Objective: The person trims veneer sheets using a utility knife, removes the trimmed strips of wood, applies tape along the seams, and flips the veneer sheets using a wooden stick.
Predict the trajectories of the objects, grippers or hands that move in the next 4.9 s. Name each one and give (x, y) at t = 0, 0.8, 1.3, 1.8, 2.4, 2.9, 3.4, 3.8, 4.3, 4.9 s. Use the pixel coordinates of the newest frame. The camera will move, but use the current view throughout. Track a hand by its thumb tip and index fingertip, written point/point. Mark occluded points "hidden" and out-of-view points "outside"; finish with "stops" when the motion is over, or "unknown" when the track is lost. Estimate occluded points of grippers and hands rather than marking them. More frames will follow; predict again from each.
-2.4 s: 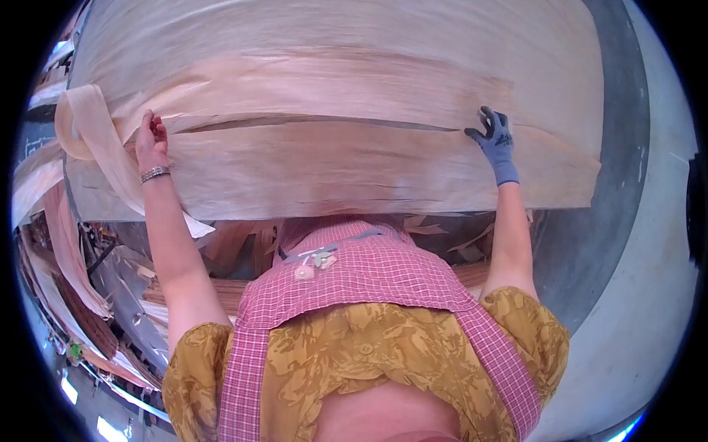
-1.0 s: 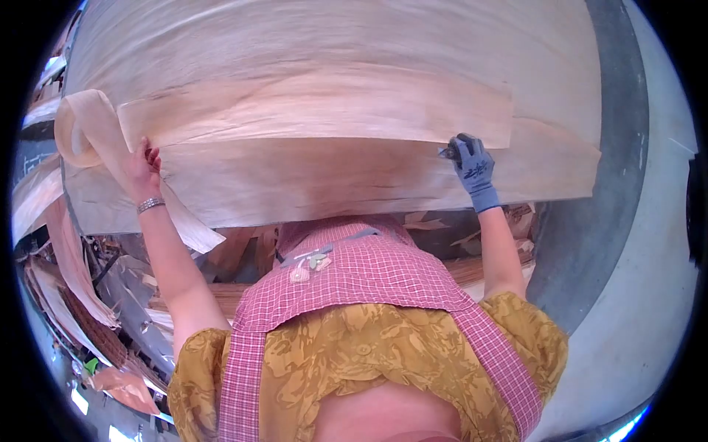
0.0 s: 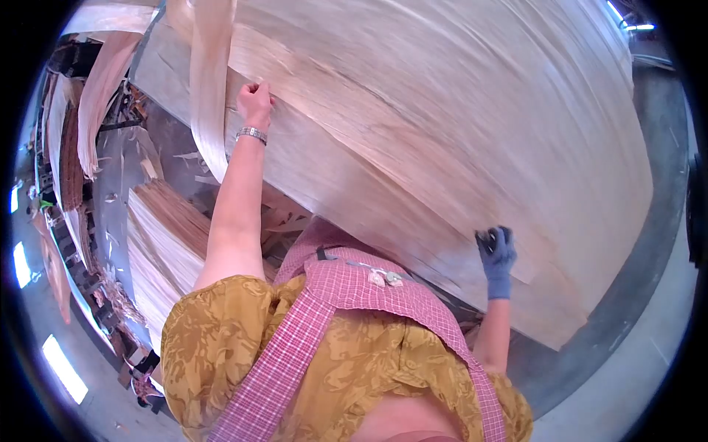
utility knife: (486, 239) (363, 121) (263, 61) (361, 146) (439, 205) (492, 245) (549, 290) (480, 182) (271, 65) (298, 72)
wide flat veneer sheet: (371, 138) (394, 128) stops
left hand: (267, 82)/(263, 87) (261, 71)/(253, 53) (253, 72)/(244, 54) (256, 74)/(256, 56) (356, 133)/(342, 103) (416, 186)/(421, 153) (413, 187)/(415, 153) (399, 167)/(395, 137) (321, 103)/(305, 81) (297, 84)/(265, 43)
right hand: (477, 237)/(490, 232) (365, 132)/(364, 118) (270, 70)/(278, 62) (359, 151)/(369, 142) (441, 212)/(444, 204) (496, 251)/(497, 245) (547, 291)/(549, 287) (484, 194)/(484, 188) (279, 68)/(287, 61) (307, 79)/(310, 69)

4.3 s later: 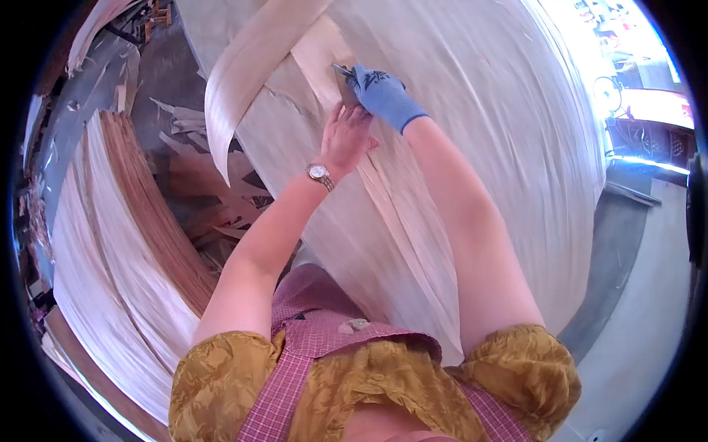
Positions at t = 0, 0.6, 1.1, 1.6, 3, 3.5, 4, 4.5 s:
utility knife: (345, 72) (363, 95) (424, 188) (447, 225) (477, 337) (463, 352) (484, 343) (472, 355)
left hand: (375, 139)/(374, 110) (356, 106)/(355, 48) (394, 147)/(406, 113) (406, 197)/(426, 171) (465, 315)/(486, 306) unknown
right hand: (353, 81)/(361, 78) (370, 107)/(375, 99) (423, 203)/(432, 196) (448, 240)/(450, 230) (478, 343)/(480, 339) (461, 361)/(465, 357) (482, 344)/(486, 342) (467, 357)/(469, 355)

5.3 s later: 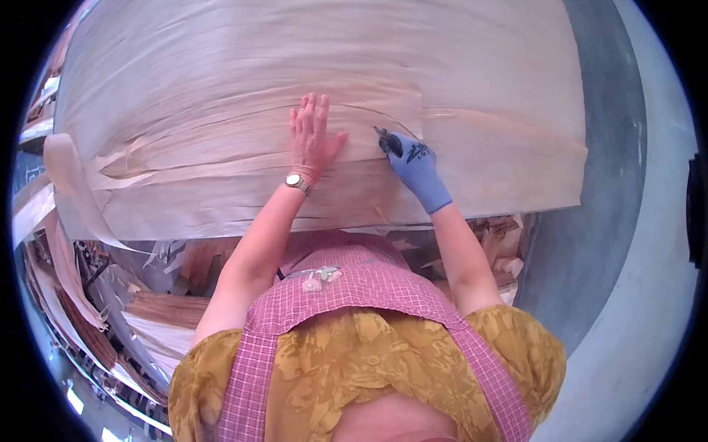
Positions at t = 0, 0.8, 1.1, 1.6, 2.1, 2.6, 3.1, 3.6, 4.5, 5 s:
utility knife: (387, 139) (384, 142) (378, 140) (385, 145) (385, 147) (387, 145) (398, 128) (204, 133) (170, 152) (121, 174)
long curled veneer strip: (66, 168) (66, 168) (66, 168) (66, 168) (66, 168) (66, 168) (66, 168) (76, 202) (76, 215) (73, 301)
thin trimmed veneer strip: (260, 97) (253, 101) (279, 90) (293, 90) (246, 144) (176, 144) (157, 233) (160, 229) (124, 235) (113, 300)
left hand: (345, 130)/(325, 95) (329, 96)/(334, 78) (328, 88)/(334, 76) (300, 105)/(299, 76) (301, 165)/(319, 143) (229, 162)/(239, 137) (95, 269)/(98, 266) (90, 241)/(95, 236) (59, 226)/(60, 219) (68, 307)/(69, 309)
right hand: (384, 144)/(386, 136) (382, 145)/(389, 144) (379, 146)/(386, 143) (384, 147)/(389, 140) (383, 153)/(387, 136) (388, 151)/(387, 137) (390, 134)/(398, 136) (200, 138)/(213, 132) (165, 157)/(175, 146) (118, 175)/(129, 176)

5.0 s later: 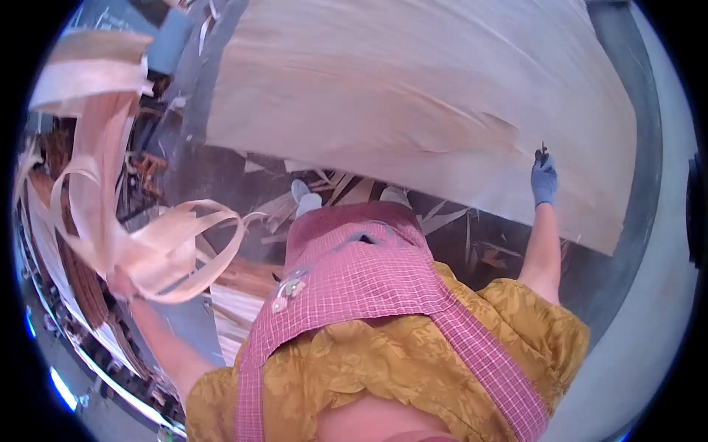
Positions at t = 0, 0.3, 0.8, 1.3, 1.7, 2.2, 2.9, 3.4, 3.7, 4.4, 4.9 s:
utility knife: (542, 155) (429, 160) (184, 207) (252, 167) (311, 128) (274, 154) (319, 197) (398, 226) (372, 238) (418, 235) (381, 216)
long curled veneer strip: (138, 254) (139, 222) (119, 242) (117, 193) (191, 220) (260, 172) (161, 143) (266, 110) (308, 96) (312, 94) (312, 116)
thin trimmed veneer strip: (216, 265) (195, 284) (209, 309) (223, 290) (230, 255) (245, 274) hidden hidden hidden hidden hidden
left hand: (114, 259)/(112, 263) (122, 227)/(120, 222) (102, 264)/(104, 251) (114, 286)/(115, 280) (107, 269)/(103, 269) (213, 196)/(246, 183) (106, 177)/(122, 153) (230, 116)/(250, 103) (285, 96)/(301, 87) (297, 89)/(315, 81) (281, 116)/(297, 106)
right hand: (534, 150)/(538, 159) (420, 157)/(425, 156) (193, 238)/(180, 208) (247, 189)/(246, 185) (293, 155)/(294, 151) (267, 166)/(269, 167) (317, 225)/(306, 209) (390, 221)/(385, 219) (381, 222)/(373, 217) (425, 234)/(427, 228) (400, 209)/(414, 187)

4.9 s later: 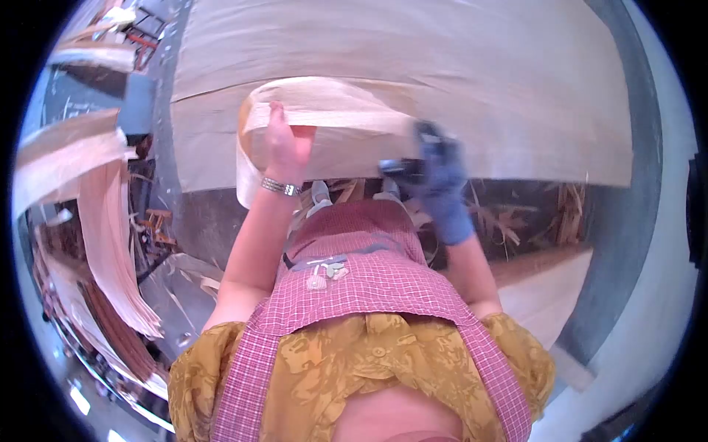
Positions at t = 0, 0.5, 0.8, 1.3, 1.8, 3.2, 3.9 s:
utility knife: (403, 168) (469, 91) (498, 102) (476, 145) (474, 149) (403, 122) (400, 121)
long curled veneer strip: (304, 99) (283, 98) (276, 78) (313, 126) (332, 130) (307, 149) (316, 165)
left hand: (273, 101)/(286, 89) (168, 227)/(174, 205) (139, 138)/(144, 133) (215, 129)/(181, 144) (244, 135)/(241, 144) (250, 180)/(242, 180) (386, 165)/(377, 163)
right hand: (420, 157)/(427, 128) (480, 81)/(471, 61) (508, 96)/(497, 79) (480, 141)/(466, 128) (474, 147)/(463, 129) (403, 130)/(407, 130) (401, 129)/(407, 127)

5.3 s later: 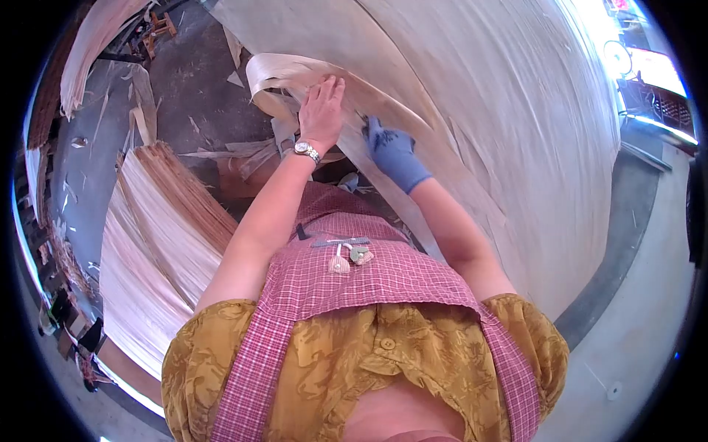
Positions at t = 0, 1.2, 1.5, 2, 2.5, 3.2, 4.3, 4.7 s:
utility knife: (366, 125) (362, 100) (425, 141) (467, 214) (445, 154) (434, 142) (422, 154) (417, 156)
long curled veneer strip: (304, 75) (304, 75) (304, 75) (304, 75) (304, 75) (355, 93) (273, 120) (168, 42)
left hand: (342, 103)/(340, 80) (357, 112)/(341, 71) (363, 112)/(344, 73) (366, 113)/(350, 74) (365, 113)/(352, 66) (367, 113)/(359, 63) (253, 104)/(252, 99) (106, 76)/(106, 79)
right hand: (369, 133)/(374, 127) (372, 106)/(370, 96) (433, 150)/(433, 142) (464, 218)/(469, 214) (441, 165)/(456, 151) (435, 155)/(446, 148) (416, 157)/(418, 154) (414, 154)/(420, 151)

